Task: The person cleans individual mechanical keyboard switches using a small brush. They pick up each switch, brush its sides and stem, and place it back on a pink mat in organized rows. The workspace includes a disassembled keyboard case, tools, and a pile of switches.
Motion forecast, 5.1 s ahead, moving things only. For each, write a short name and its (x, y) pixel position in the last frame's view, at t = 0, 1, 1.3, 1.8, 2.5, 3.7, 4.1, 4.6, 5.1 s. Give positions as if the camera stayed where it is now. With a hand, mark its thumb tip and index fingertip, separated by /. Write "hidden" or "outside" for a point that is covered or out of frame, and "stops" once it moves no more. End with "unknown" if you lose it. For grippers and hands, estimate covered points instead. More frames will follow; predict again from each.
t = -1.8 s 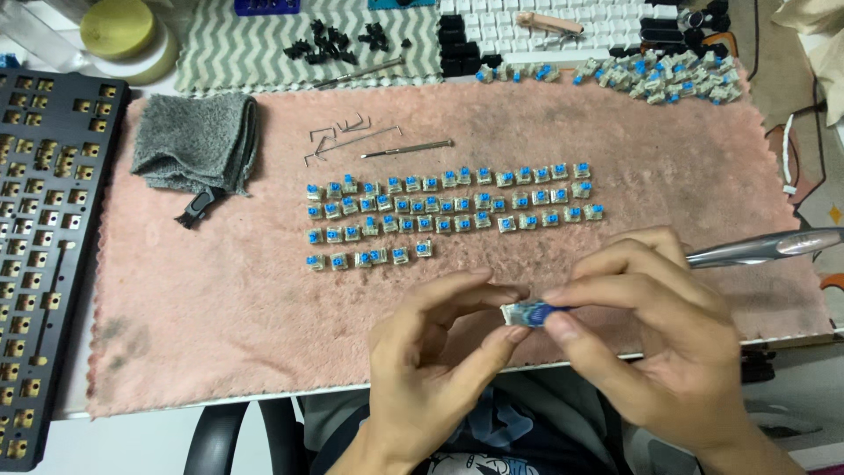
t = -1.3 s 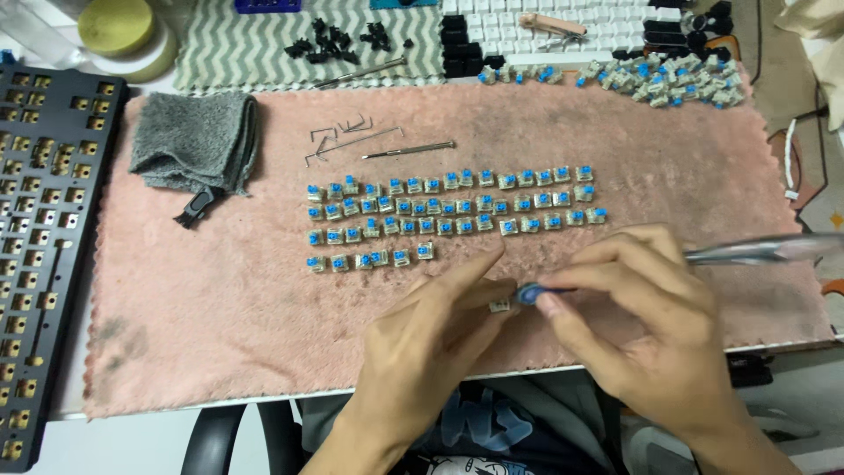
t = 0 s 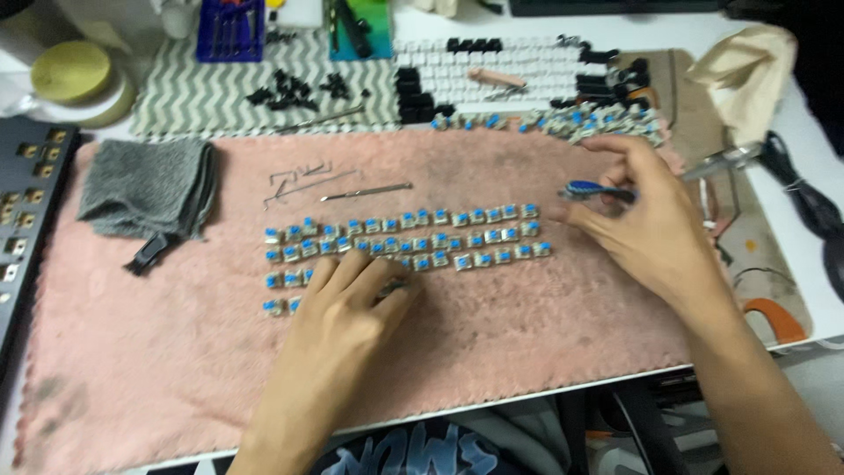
blue and silver toothbrush: (666, 178) (608, 291) (630, 302) (622, 292) (619, 295) (606, 282) (601, 281) (633, 280) (692, 251)
blue-stem keyboard switch: hidden (508, 336) (497, 336) (504, 351) (498, 359) (479, 338) hidden hidden hidden
left hand: (413, 310)/(406, 300) (497, 348)/(509, 315) (487, 351)/(502, 319) (492, 366)/(506, 334) (491, 377)/(498, 345) (476, 362)/(493, 297) (467, 341)/(500, 303) (420, 334)/(446, 315) (408, 292)/(412, 292)
right hand: (552, 210)/(585, 151) (504, 358)/(502, 319) (576, 392)/(578, 326) (523, 370)/(546, 344) (519, 375)/(541, 347) (482, 343)/(493, 337) (487, 344)/(499, 329) (517, 319)/(542, 306) (590, 296)/(620, 227)

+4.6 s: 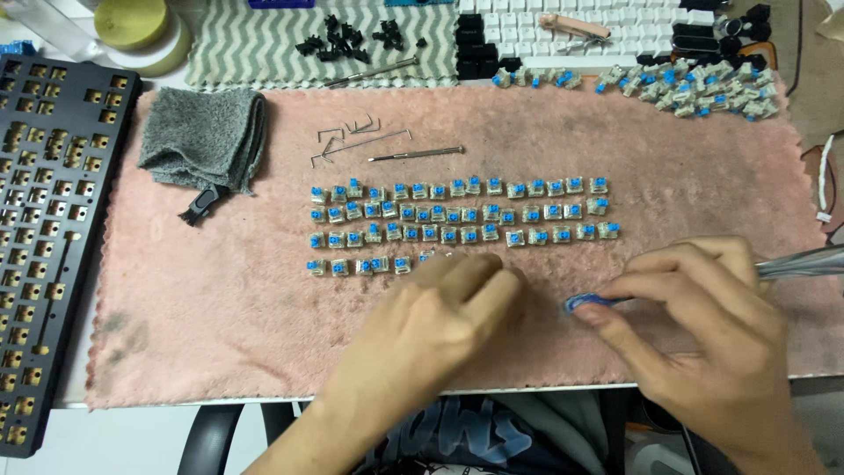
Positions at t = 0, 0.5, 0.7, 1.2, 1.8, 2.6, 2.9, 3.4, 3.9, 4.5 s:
blue and silver toothbrush: (732, 277) (813, 248) outside (772, 71) (684, 310) (709, 304) (685, 293) (698, 309) (709, 307) (683, 293)
blue-stem keyboard switch: hidden hidden hidden hidden (559, 344) (559, 364) (551, 343) (561, 355) (533, 344) (526, 329)
left hand: (466, 309)/(496, 294) (457, 265)/(461, 264) (469, 269)/(481, 252) (505, 314)/(516, 300) (541, 348)/(567, 325) (553, 384)/(555, 332) (544, 358)/(554, 326) (558, 385)/(540, 284) (546, 367)/(511, 256) (529, 344)/(503, 237)
right hand: (576, 306)/(609, 295) (666, 288)/(717, 211) (710, 160)/(709, 129) (640, 115)/(654, 80) (570, 390)/(577, 329) (609, 356)/(609, 337) (593, 333)/(592, 324) (594, 351)/(602, 350) (607, 335)/(579, 345) (578, 322)/(562, 324)

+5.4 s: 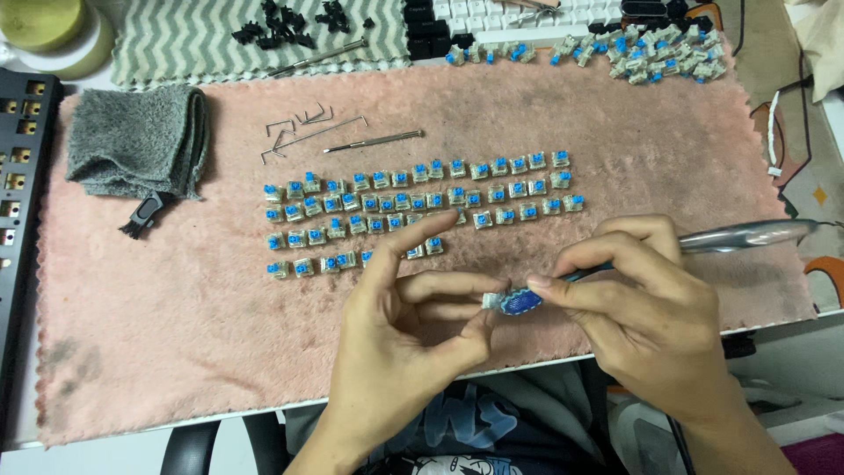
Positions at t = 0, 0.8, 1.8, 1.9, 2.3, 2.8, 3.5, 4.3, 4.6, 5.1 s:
blue and silver toothbrush: (653, 252) (673, 237) (712, 221) (712, 222) (720, 211) (761, 83) (684, 236) (671, 280) (673, 263) (698, 263)
blue-stem keyboard switch: (491, 302) (490, 307) (464, 245) (458, 251) hidden hidden (457, 246) stops
blue-stem keyboard switch: hidden hidden hidden hidden hidden hidden (565, 248) (537, 312) (530, 304) (519, 306)
left hand: (494, 323)/(457, 222) (485, 320)/(486, 324) (466, 254)/(463, 253) (451, 260)/(467, 236) (468, 253)/(470, 236) (467, 259)/(477, 251) (534, 296)/(546, 249) (530, 339)/(515, 317) (535, 332)/(513, 316) (519, 321)/(487, 263)
right hand: (548, 287)/(531, 288) (570, 271)/(557, 256) (589, 246)/(589, 228) (592, 246)/(586, 227) (599, 237)/(601, 219) (699, 114)/(660, 62) (571, 271)/(572, 230) (593, 314)/(587, 295) (579, 301)/(581, 281) (560, 311)/(568, 283)

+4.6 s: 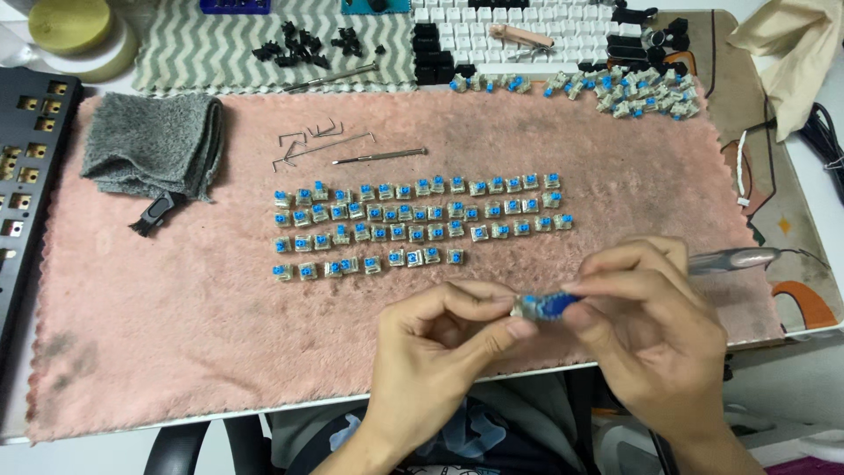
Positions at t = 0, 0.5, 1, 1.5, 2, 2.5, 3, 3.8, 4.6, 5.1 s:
blue and silver toothbrush: (653, 273) (674, 273) (647, 256) (665, 253) (694, 277) (686, 257) (705, 246) (739, 136) (675, 268) (645, 290)
blue-stem keyboard switch: (524, 307) (515, 307) (523, 323) (514, 307) (527, 290) (529, 293) (468, 250) hidden (480, 254) (480, 254)
blue-stem keyboard switch: hidden hidden hidden hidden hidden hidden hidden hidden (587, 273) (536, 307)
left hand: (528, 334)/(508, 318) (513, 323)/(487, 266) (524, 341)/(508, 287) (518, 319)/(517, 294) (522, 308)/(529, 278) (514, 297)/(529, 289) (467, 261)/(473, 237) (494, 257)/(493, 240) (541, 291)/(564, 265) (526, 326)/(541, 289)
right hand: (568, 306)/(571, 289) (551, 315)/(559, 289) (566, 302)/(562, 287) (550, 300)/(566, 282) (567, 325)/(575, 304) (573, 298)/(579, 279) (593, 271)/(609, 256) (638, 137)/(651, 118) (590, 286)/(603, 256) (602, 370)/(597, 262)

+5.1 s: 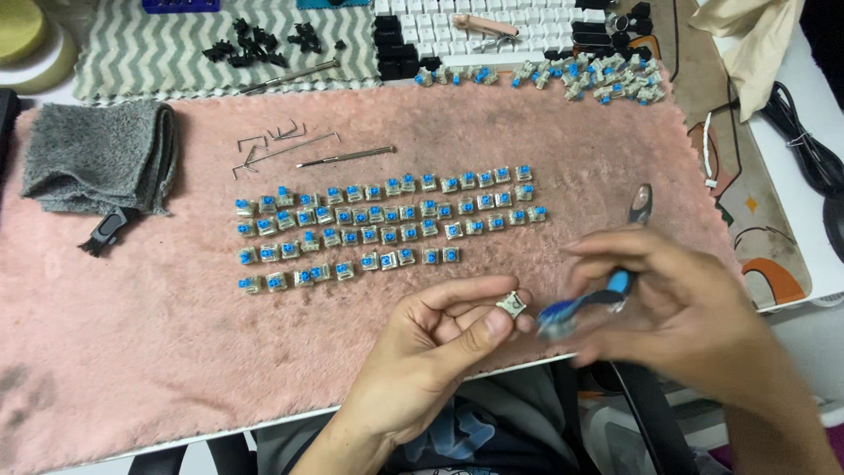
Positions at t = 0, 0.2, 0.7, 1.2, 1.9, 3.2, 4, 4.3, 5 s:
blue and silver toothbrush: (617, 280) (635, 255) (621, 276) (635, 262) (635, 269) (601, 287) (746, 183) (675, 105) (642, 96)
blue-stem keyboard switch: (510, 305) (513, 306) (511, 299) (508, 310) hidden hidden hidden hidden (481, 261)
left hand: (502, 324)/(516, 285) (505, 329)/(514, 288) (509, 325)/(497, 290) (511, 324)/(473, 253) (493, 343)/(488, 266) (461, 348)/(483, 342) (469, 263)/(465, 275) (470, 271)/(486, 252) (551, 357)/(554, 341)
right hand: (580, 362)/(569, 254) (621, 281)/(600, 267) (557, 302)/(549, 295) (556, 290)/(550, 283) (548, 307)/(512, 308) (542, 333)/(500, 325) (622, 204)/(658, 171) (588, 106)/(598, 88) (575, 106)/(582, 89)

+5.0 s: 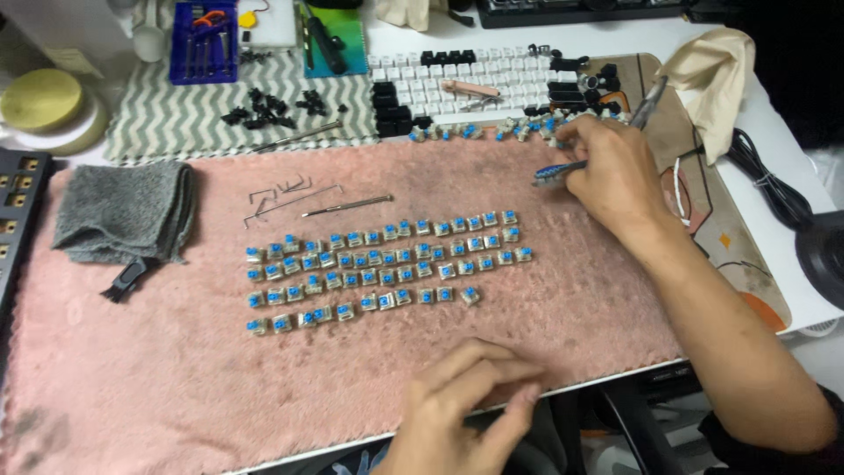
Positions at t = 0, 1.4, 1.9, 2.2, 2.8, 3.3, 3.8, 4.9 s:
blue and silver toothbrush: (613, 145) (643, 305) (647, 318) (646, 311) (623, 308) (619, 285) (638, 288) (721, 283)
blue-stem keyboard switch: hidden (519, 357) (498, 356) (490, 351) (475, 340) (464, 332) (477, 331) (509, 310)
left hand: (539, 387)/(542, 373) (526, 378)/(505, 307) (506, 359)/(483, 287) (486, 350)/(484, 281) (476, 367)/(489, 281) (447, 347)/(477, 266) (486, 341)/(477, 271) (515, 314)/(509, 311)
right hand: (555, 155)/(560, 140) (557, 341)/(563, 336) (547, 354)/(537, 349) (546, 330)/(533, 332) (533, 340)/(518, 330) (523, 321)/(514, 311) (536, 308)/(536, 302) (617, 290)/(629, 290)

